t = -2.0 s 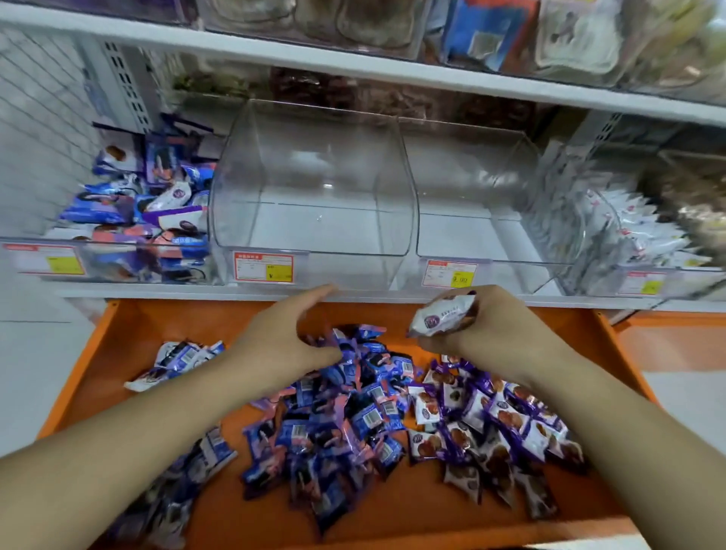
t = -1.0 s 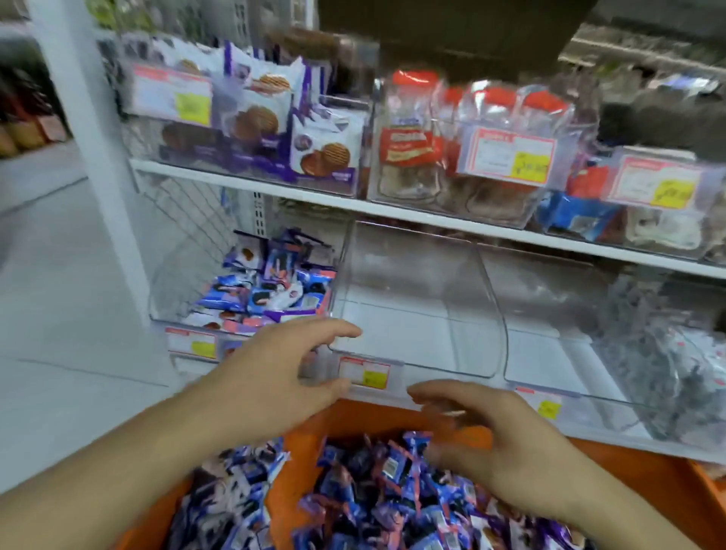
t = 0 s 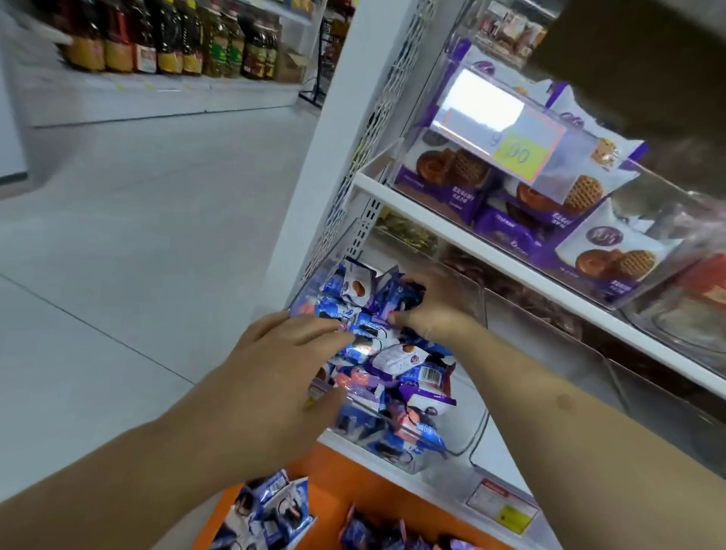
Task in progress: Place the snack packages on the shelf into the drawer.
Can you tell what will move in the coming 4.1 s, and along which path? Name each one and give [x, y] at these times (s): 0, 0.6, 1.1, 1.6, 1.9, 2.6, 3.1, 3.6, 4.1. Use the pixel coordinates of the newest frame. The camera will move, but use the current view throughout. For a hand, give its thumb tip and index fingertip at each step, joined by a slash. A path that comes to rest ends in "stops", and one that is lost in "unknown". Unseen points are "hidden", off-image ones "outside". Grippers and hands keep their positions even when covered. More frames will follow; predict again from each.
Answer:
blue and white snack packet: hidden [388, 331] [448, 513] outside outside hidden hidden hidden hidden
blue and pink snack packet: [402, 295] [430, 351] outside outside outside outside outside hidden hidden
purple and white cookie packets: hidden [473, 346] outside outside outside outside outside hidden hidden
left hand: [353, 380]/[367, 314] [404, 384]/[383, 286] [456, 506]/[430, 447] outside/[376, 529] outside/[337, 492] outside outside outside/[552, 529] [382, 411]/[387, 354]
right hand: [388, 319]/[398, 283] [414, 387]/[433, 328] outside outside outside outside outside outside [432, 371]/[394, 318]

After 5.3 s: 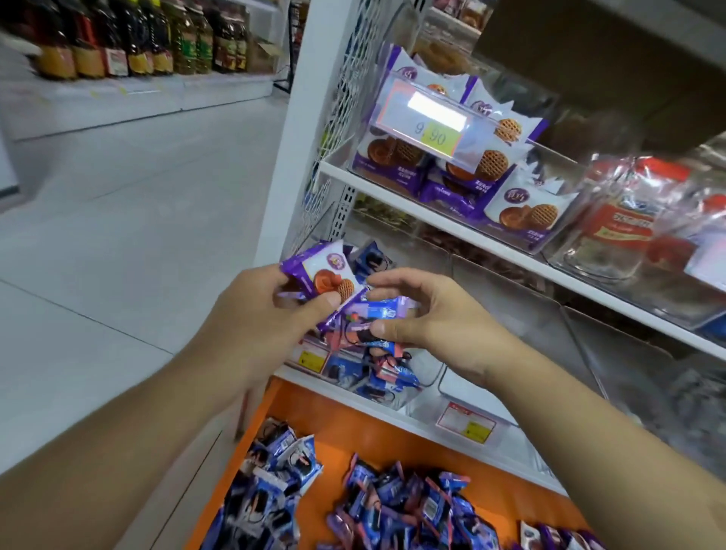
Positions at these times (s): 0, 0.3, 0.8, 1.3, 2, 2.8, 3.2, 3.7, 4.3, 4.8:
purple and white cookie packet: [327, 276] [365, 332] [348, 328] [340, 326] [413, 404] outside hidden hidden hidden hidden
blue and pink snack packet: [380, 308] [453, 463] [442, 504] [442, 504] hidden hidden hidden hidden hidden hidden
blue and pink snack packet: hidden [410, 337] [410, 337] [384, 326] outside hidden hidden hidden hidden hidden
purple and white cookie packet: [405, 351] [405, 351] [405, 351] [405, 351] [405, 351] [405, 351] [404, 351] [402, 350] [574, 443] [572, 485]
blue and pink snack packet: hidden hidden hidden hidden hidden [483, 415] [451, 398] [418, 380] [605, 488] hidden
left hand: [341, 294]/[332, 284] [380, 369]/[371, 350] [372, 355]/[361, 333] [361, 342]/[346, 323] [444, 445]/[425, 417] outside/[557, 515] [434, 359]/[433, 328] [402, 371]/[415, 341] [570, 482]/[589, 444] [568, 473]/[554, 451]
right hand: [375, 330]/[369, 288] [465, 476]/[462, 444] [438, 342]/[431, 316] [397, 330]/[385, 308] [505, 521]/[497, 446] outside/[646, 537] [597, 500]/[588, 489] [553, 473]/[541, 467] [564, 478]/[556, 453] [589, 530]/[594, 444]

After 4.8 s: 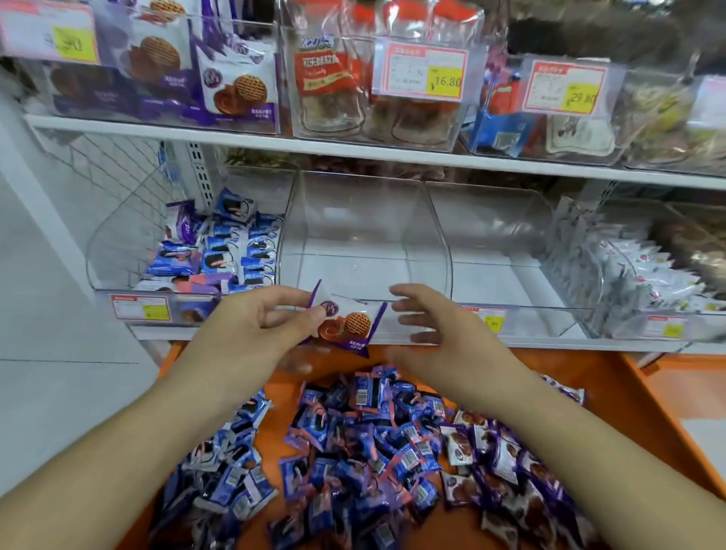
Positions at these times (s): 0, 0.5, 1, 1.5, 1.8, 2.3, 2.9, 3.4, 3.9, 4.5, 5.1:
purple and white cookie packet: [344, 321] [525, 344] hidden hidden hidden hidden hidden hidden hidden hidden hidden
purple and white cookie packet: [181, 222] [181, 222] [181, 222] [181, 222] [181, 222] [187, 242] [181, 227] [193, 203] [214, 229] [324, 313] [351, 347]
blue and pink snack packet: hidden hidden hidden [174, 262] [174, 262] [171, 268] [166, 252] [165, 237] [158, 275] [283, 353] [340, 382]
blue and white snack packet: hidden hidden hidden hidden hidden hidden hidden [147, 214] [119, 241] [212, 326] hidden
left hand: [325, 311]/[323, 300] [391, 345]/[391, 338] [341, 318]/[341, 311] [131, 277]/[111, 221] [120, 270]/[96, 212] [110, 277]/[93, 220] [107, 284]/[101, 230] [101, 284]/[104, 236] [140, 294]/[128, 229] [205, 329]/[199, 304] [320, 388]/[328, 369]
right hand: [384, 352]/[389, 285] [526, 374]/[512, 326] [482, 341]/[474, 297] [180, 259]/[176, 192] [155, 276]/[158, 197] [164, 281]/[168, 223] [161, 260]/[152, 213] [163, 227]/[156, 183] [157, 271]/[176, 213] [288, 375]/[298, 310] [349, 397]/[341, 322]

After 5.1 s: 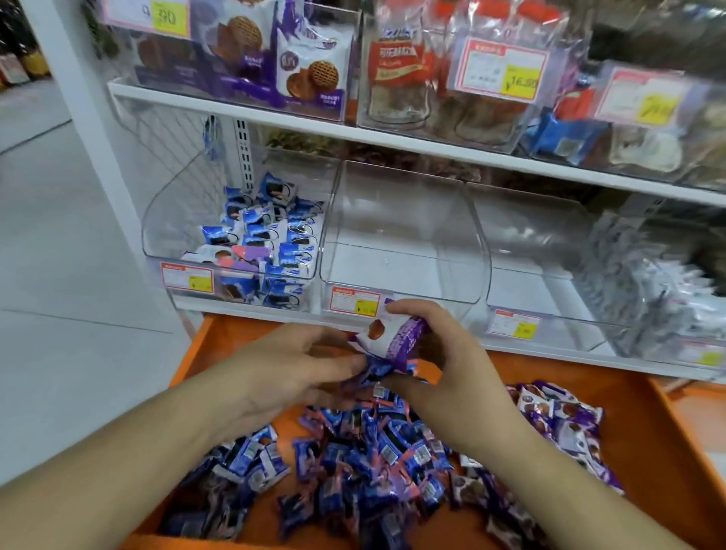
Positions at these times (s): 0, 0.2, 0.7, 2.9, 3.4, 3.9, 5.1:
purple and white cookie packet: [390, 336] [441, 337] hidden hidden hidden hidden hidden
blue and pink snack packet: [379, 369] [397, 372] hidden hidden hidden hidden hidden
bunch of blue and white snack packets: hidden hidden [284, 229] [221, 216] [225, 218] [234, 180] [249, 361]
left hand: [362, 371]/[367, 354] [393, 388]/[389, 351] [410, 392]/[411, 360] unknown
right hand: [388, 383]/[389, 310] [438, 384]/[435, 307] [603, 401]/[587, 337] [213, 237]/[213, 189] [210, 239]/[218, 199] [208, 191]/[227, 150] [234, 394]/[243, 348]

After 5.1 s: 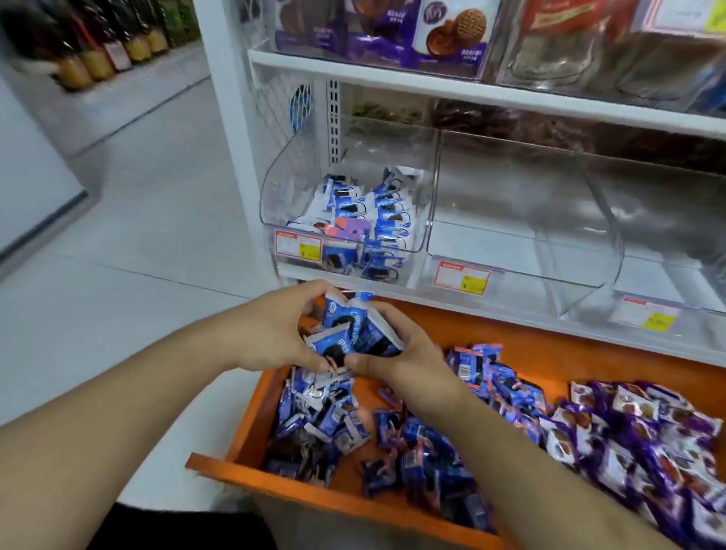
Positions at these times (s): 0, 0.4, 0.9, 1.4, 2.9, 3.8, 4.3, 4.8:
bunch of blue and white snack packets: [352, 329] [314, 360] [303, 393] [326, 360] stops
blue and pink snack packets: [347, 229] [347, 229] [347, 229] [347, 229] [475, 335] hidden hidden hidden
purple and white cookie packets: [310, 225] [310, 225] [310, 225] [310, 225] [310, 225] [310, 225] [308, 215] [301, 209]
left hand: [325, 376]/[345, 313] [278, 373]/[300, 331] [276, 391]/[307, 348] [334, 301]/[347, 268] [373, 276]/[388, 232] [293, 258]/[296, 202] unknown
right hand: [348, 359]/[353, 315] [342, 387]/[339, 341] [376, 390]/[361, 349] [384, 331]/[364, 306] [488, 345]/[481, 325] [349, 212]/[339, 192] [303, 237]/[307, 201] [298, 222]/[292, 197]

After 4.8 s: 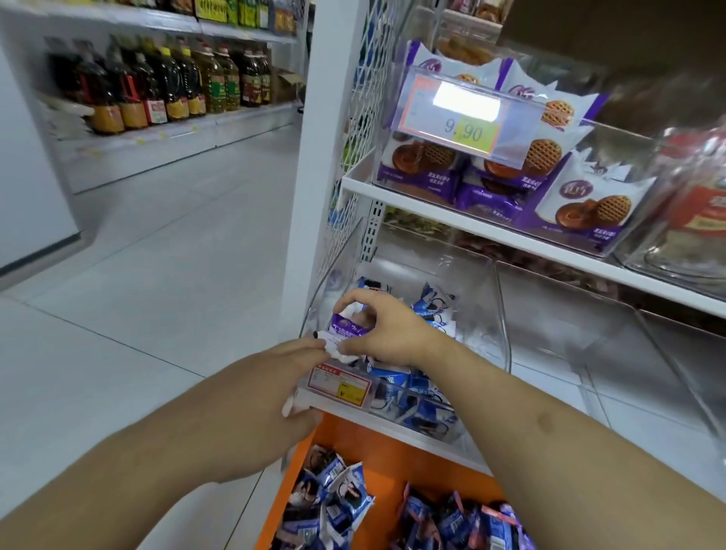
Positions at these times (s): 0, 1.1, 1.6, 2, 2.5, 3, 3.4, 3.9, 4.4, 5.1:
purple and white cookie packets: [346, 332] [493, 377] outside outside hidden hidden hidden hidden hidden hidden
small bunch of blue and white snack packets: hidden hidden hidden [441, 319] [441, 319] [443, 310] [450, 314] [441, 286] [422, 402] [388, 520]
left hand: [326, 424]/[357, 344] [427, 437]/[443, 370] outside unknown
right hand: [339, 345]/[337, 314] [514, 390]/[509, 368] outside outside [526, 370]/[523, 318] [506, 351]/[499, 304] [492, 351]/[495, 307] [492, 353]/[498, 310] stops

